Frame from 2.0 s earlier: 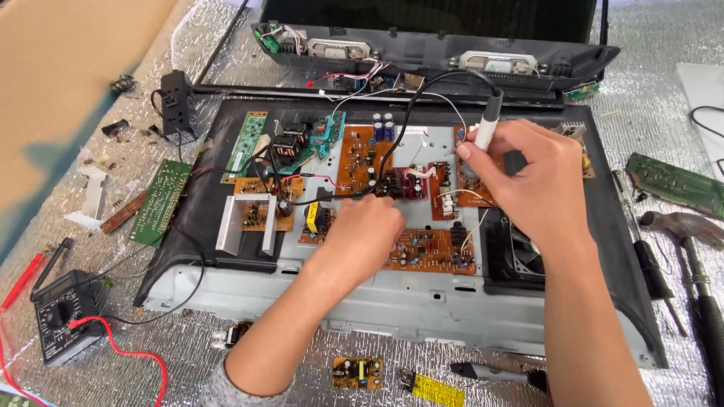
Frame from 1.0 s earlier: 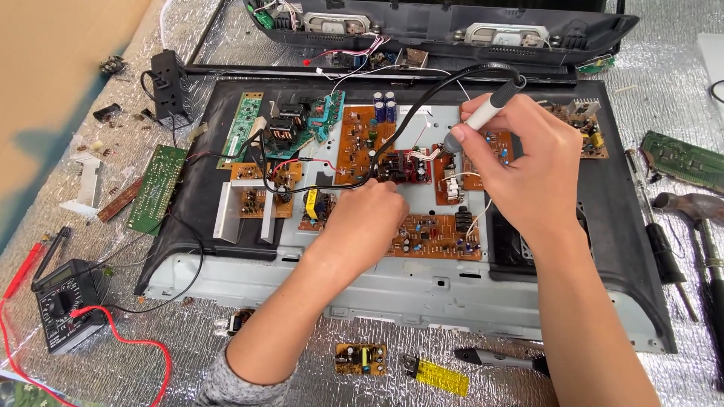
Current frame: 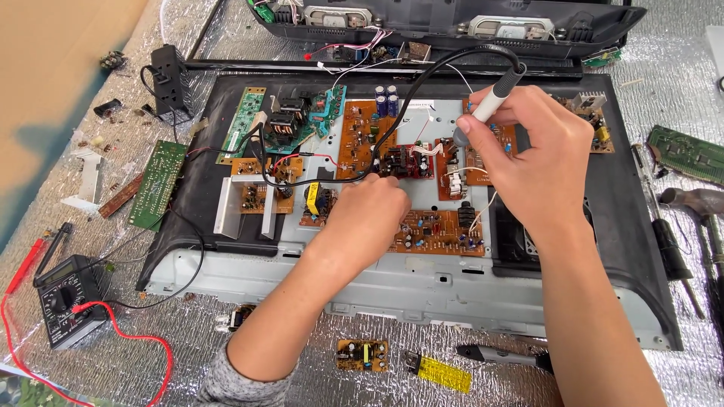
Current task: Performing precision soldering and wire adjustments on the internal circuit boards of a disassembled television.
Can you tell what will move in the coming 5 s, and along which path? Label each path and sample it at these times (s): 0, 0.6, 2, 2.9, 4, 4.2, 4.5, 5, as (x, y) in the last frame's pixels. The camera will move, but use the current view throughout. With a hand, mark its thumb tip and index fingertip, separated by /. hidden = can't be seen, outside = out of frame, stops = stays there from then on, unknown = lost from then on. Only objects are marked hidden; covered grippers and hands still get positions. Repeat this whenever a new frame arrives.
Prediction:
white and grey soldering iron: (485, 110) (484, 113) (473, 117) (469, 120) stops
right hand: (465, 123)/(477, 105) (466, 127)/(475, 113) (453, 137)/(462, 115) (450, 140)/(466, 125) (441, 143)/(468, 139) stops

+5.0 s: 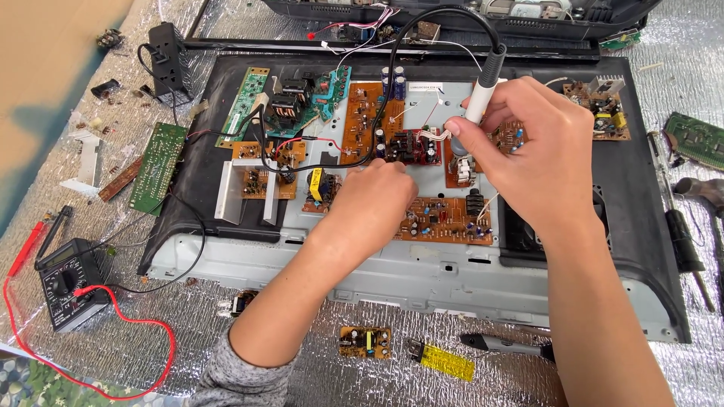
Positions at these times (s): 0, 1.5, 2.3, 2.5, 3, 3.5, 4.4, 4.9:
right hand: (453, 126)/(478, 120) (459, 122)/(477, 109) (448, 124)/(465, 113) (448, 124)/(464, 116) (447, 126)/(462, 117) (458, 118)/(476, 104) (457, 117)/(476, 106) (454, 121)/(484, 123)

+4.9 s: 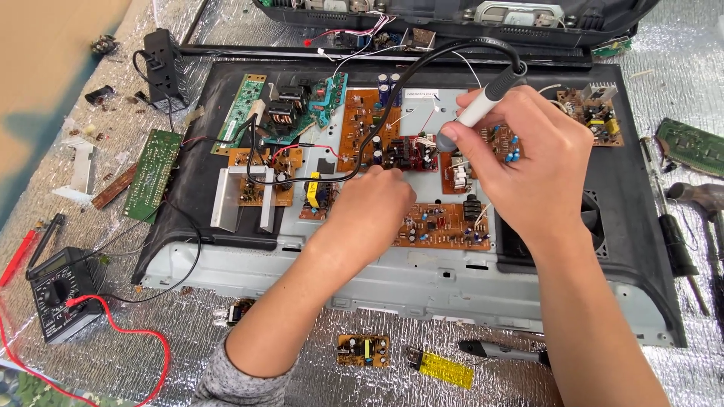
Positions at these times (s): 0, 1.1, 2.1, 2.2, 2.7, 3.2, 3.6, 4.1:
white and grey soldering iron: (476, 110) (456, 112) (458, 104) stops
right hand: (447, 128)/(477, 131) (436, 131)/(467, 111) (442, 127)/(451, 104) (440, 128)/(453, 108) (447, 124)/(446, 96) (447, 126)/(448, 101) stops

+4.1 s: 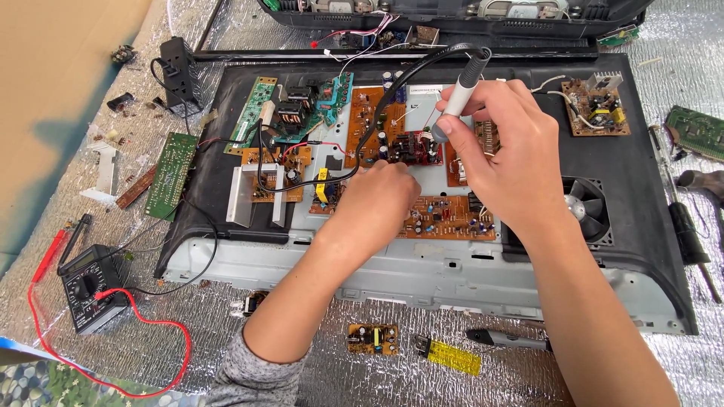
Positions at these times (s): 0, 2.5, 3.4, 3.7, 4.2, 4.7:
white and grey soldering iron: (458, 99) (464, 102) (454, 104) (443, 120) (434, 127) (453, 121)
left hand: (398, 201)/(400, 207) outside (501, 331)/(449, 303) (537, 339)/(471, 310) (501, 338)/(490, 296) (539, 314)/(517, 301)
right hand: (445, 123)/(449, 101) (452, 125)/(456, 105) (445, 128)/(453, 111) (431, 139)/(458, 122) (425, 143)/(442, 121) (441, 141)/(457, 128)

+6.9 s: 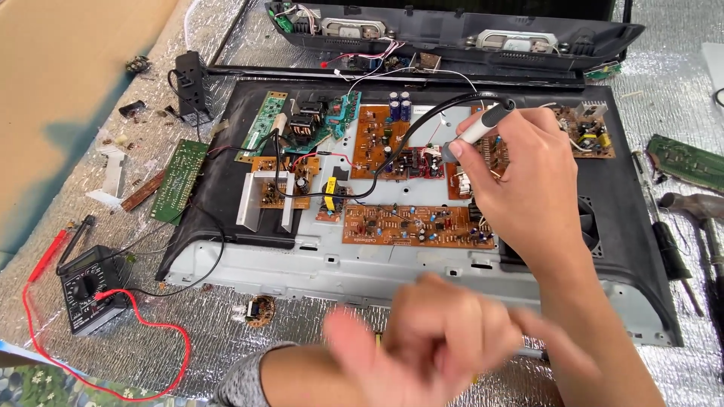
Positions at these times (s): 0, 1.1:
left hand: (337, 317)/(441, 371) outside

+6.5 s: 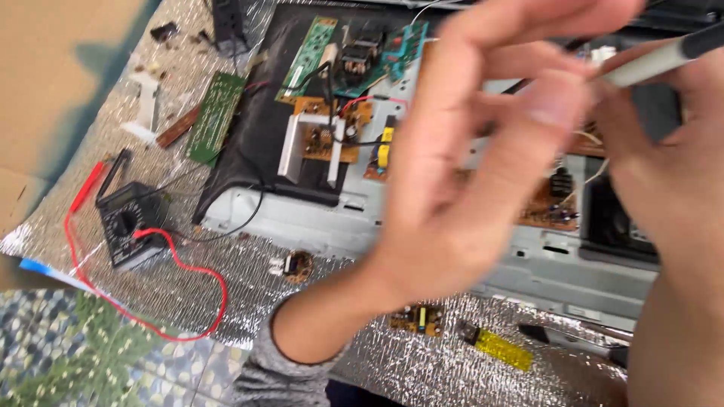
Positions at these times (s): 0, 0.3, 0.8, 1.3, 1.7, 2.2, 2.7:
white and grey soldering iron: (645, 66) (625, 63) (617, 60) (616, 57) (610, 59) stops
left hand: (545, 153)/(555, 107) (524, 196)/(501, 185) (558, 337)/(542, 286) (516, 331)/(527, 302) (530, 318)/(526, 294) (520, 327)/(521, 309) (519, 324)/(518, 315)
right hand: (592, 90)/(606, 75) (590, 96)/(602, 63) (579, 94)/(596, 61) (581, 91)/(593, 60) (580, 94)/(587, 64) (578, 91)/(589, 63) (575, 92)/(585, 70)

